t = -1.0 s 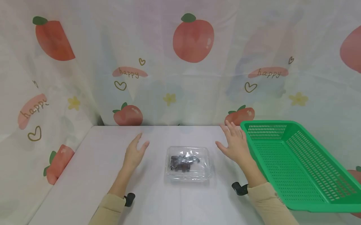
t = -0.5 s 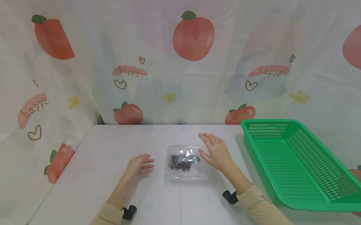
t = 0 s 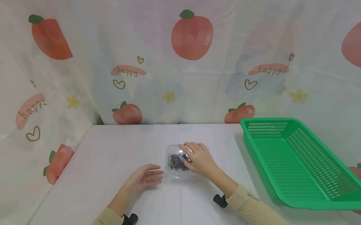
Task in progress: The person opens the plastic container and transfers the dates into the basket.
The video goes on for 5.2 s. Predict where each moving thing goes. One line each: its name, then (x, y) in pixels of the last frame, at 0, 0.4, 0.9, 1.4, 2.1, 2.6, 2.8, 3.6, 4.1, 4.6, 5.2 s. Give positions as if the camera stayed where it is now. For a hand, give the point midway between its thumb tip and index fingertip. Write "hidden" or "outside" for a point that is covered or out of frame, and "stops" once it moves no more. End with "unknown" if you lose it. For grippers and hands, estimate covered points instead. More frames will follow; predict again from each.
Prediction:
left hand: (165, 165) (170, 171) (173, 173) (174, 173) (175, 173) stops
right hand: (187, 152) (177, 161) (173, 170) (174, 170) (174, 170) (174, 170) (174, 170) (176, 172) (175, 171) (177, 159) (183, 138)

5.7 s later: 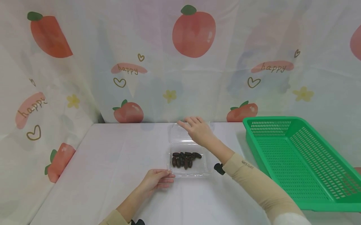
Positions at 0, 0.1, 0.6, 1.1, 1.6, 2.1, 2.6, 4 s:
right hand: (189, 125) (191, 124) (193, 119) (193, 122) (192, 125) (192, 124) (197, 124) (196, 162)

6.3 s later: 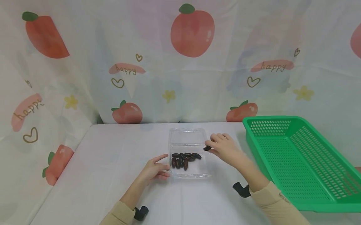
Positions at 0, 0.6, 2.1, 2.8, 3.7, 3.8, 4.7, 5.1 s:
dark brown date: (208, 148) (233, 147) (274, 164) (276, 171) (277, 174) stops
right hand: (215, 149) (240, 148) (278, 165) (280, 172) (276, 154) (272, 153) (210, 152) (196, 158)

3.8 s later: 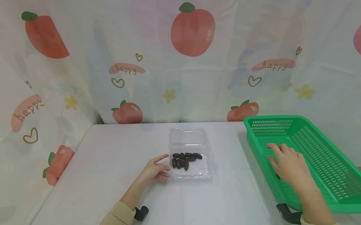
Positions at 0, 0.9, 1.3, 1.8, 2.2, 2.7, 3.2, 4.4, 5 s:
long reddish-brown date: (187, 164) (187, 164) (187, 164) (187, 165) (187, 164) (187, 164) (190, 163) (230, 155) (266, 155)
right hand: (273, 153) (211, 152) (196, 158) (193, 163) (194, 162) (194, 164) (198, 161) (236, 155) (272, 154)

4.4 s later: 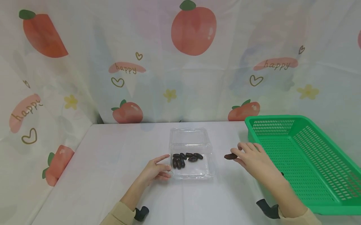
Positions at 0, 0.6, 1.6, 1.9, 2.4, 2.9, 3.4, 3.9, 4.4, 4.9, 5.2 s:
long reddish-brown date: (231, 156) (268, 156) (293, 166) (292, 169) (290, 174) (290, 179) stops
right hand: (237, 156) (274, 155) (297, 167) (299, 170) (298, 173) (298, 169) (285, 157) (252, 153) (218, 152) (202, 157) (200, 158)

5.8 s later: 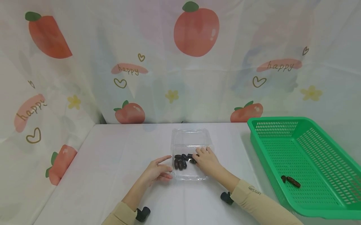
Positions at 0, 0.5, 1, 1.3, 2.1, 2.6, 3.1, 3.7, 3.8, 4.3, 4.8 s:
dark brown date: (193, 161) (194, 158) (204, 151) (222, 148) (267, 150) (282, 157) (278, 162) (278, 169) (278, 169) (281, 174) hidden
right hand: (201, 160) (201, 159) (213, 152) (231, 150) (274, 152) (288, 159) (283, 163) (281, 169) (282, 169) (284, 166) (276, 156)

